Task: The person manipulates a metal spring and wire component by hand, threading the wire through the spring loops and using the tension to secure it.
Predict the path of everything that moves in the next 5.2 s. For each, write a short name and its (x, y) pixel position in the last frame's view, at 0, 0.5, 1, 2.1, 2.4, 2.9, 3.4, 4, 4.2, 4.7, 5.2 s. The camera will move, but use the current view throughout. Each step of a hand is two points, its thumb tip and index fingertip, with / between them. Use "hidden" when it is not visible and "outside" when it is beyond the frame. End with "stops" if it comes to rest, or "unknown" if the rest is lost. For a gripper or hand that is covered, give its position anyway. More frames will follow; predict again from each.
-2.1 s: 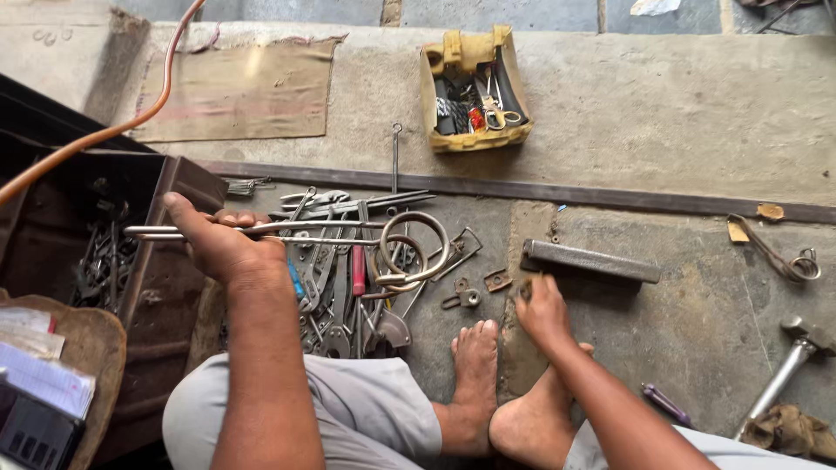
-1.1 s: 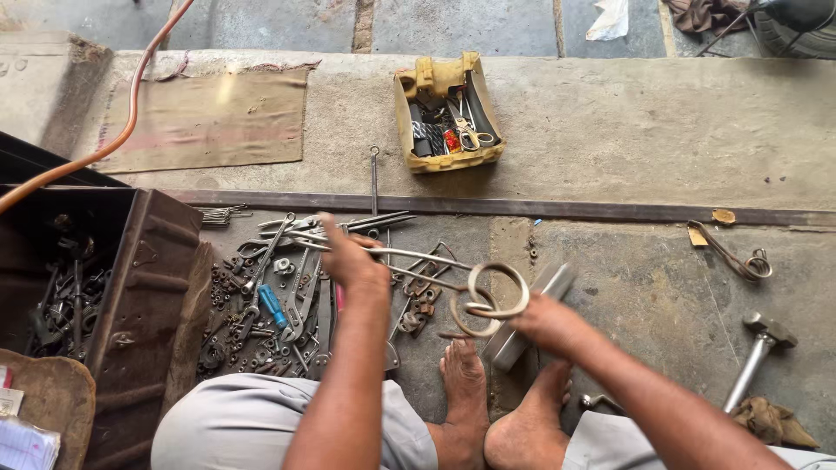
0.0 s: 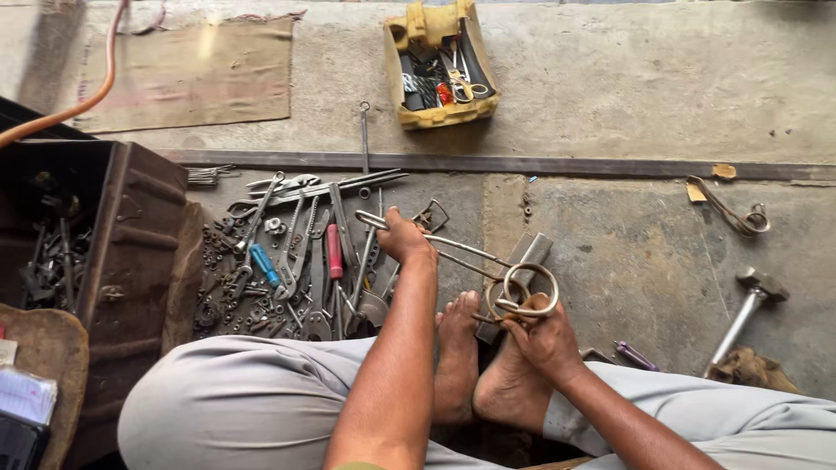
bent steel wire spring with coiled loops: (473, 260) (467, 259) (471, 263) (472, 266) (469, 266) (475, 264) (482, 259) (492, 258) (491, 260) (489, 240) (494, 241)
small brown sandpaper piece: (528, 307) (516, 304) (519, 308) (547, 292) (523, 285) (552, 298) (526, 295) (529, 297) (533, 306) (544, 329) (530, 319)
left hand: (391, 208)/(398, 215) (386, 220)/(396, 223) (389, 225)/(400, 228) (400, 211)/(409, 216) (406, 210)/(412, 215) (407, 203)/(411, 210) (498, 243)/(456, 238) (503, 248)/(464, 237) (504, 247)/(469, 239) (505, 238)/(458, 214) (516, 239)/(470, 210)
right hand: (504, 323)/(515, 316) (498, 318)/(500, 310) (499, 322)/(500, 311) (543, 299)/(544, 290) (528, 285)/(542, 290) (548, 307)/(549, 294) (533, 293)/(545, 300) (531, 301)/(537, 299) (518, 298)/(530, 298) (549, 327)/(553, 322) (523, 321)/(526, 318)

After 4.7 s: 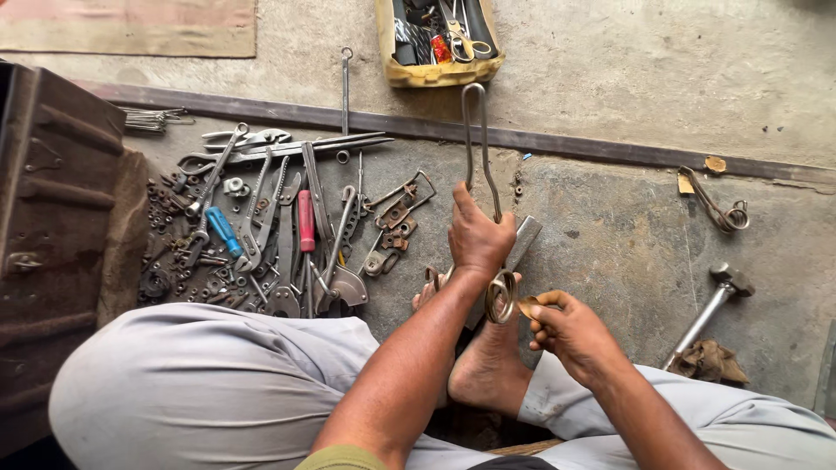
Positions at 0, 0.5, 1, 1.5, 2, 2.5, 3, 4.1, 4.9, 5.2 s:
bent steel wire spring with coiled loops: (485, 215) (490, 217) (493, 213) (484, 207) (494, 211) stops
small brown sandpaper piece: (528, 308) (513, 297) (516, 291) (519, 284) (514, 287) (515, 332) hidden hidden (510, 336) (529, 320)
left hand: (501, 214)/(455, 184) (512, 217)/(468, 181) (515, 212)/(469, 178) (506, 209)/(465, 177) (513, 212)/(474, 174) (515, 220)/(483, 183) (517, 220)/(484, 180) stops
right hand: (533, 306)/(536, 302) (506, 299)/(509, 296) (513, 283)/(521, 275) (527, 280)/(523, 284) (528, 297)/(519, 284) (522, 315)/(511, 298) (517, 312)/(504, 300) (522, 316)/(507, 299) (518, 330)/(503, 314) (540, 293)/(527, 282)

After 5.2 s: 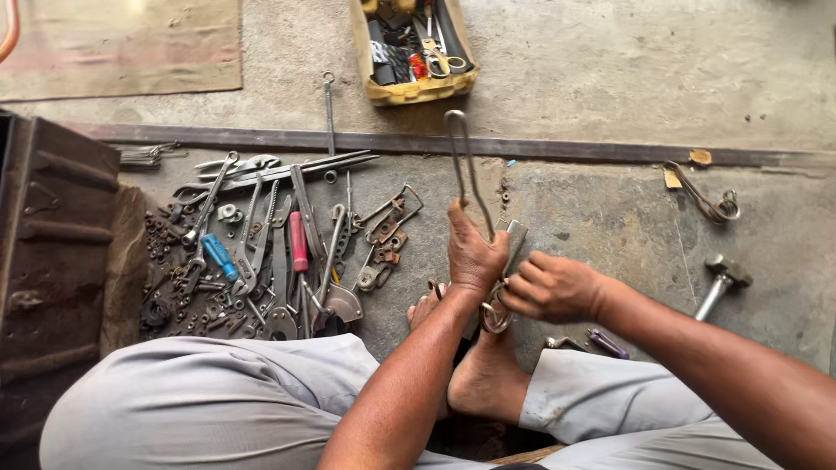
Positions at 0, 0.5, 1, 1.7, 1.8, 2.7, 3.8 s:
bent steel wire spring with coiled loops: (477, 228) (463, 218) (465, 224) (471, 220) (453, 219) (472, 235) (432, 223)
small brown sandpaper piece: (519, 330) (548, 296) (503, 292) (528, 288) (566, 293) (574, 296) (596, 256)
crumpled brown rag: (708, 347) (708, 347) (708, 347) (708, 347) (708, 347) (708, 347) (695, 291)
left hand: (499, 230)/(461, 197) (485, 217)/(448, 192) (487, 222)/(448, 200) (496, 227)/(461, 201) (478, 217)/(446, 200) (482, 219)/(478, 183) (403, 187)/(428, 191)
right hand: (526, 302)/(512, 293) (542, 296)/(544, 287) (500, 293)/(509, 284) (529, 308)/(525, 298) (551, 301)/(552, 294) (584, 282)/(576, 279) (671, 301)/(698, 269)

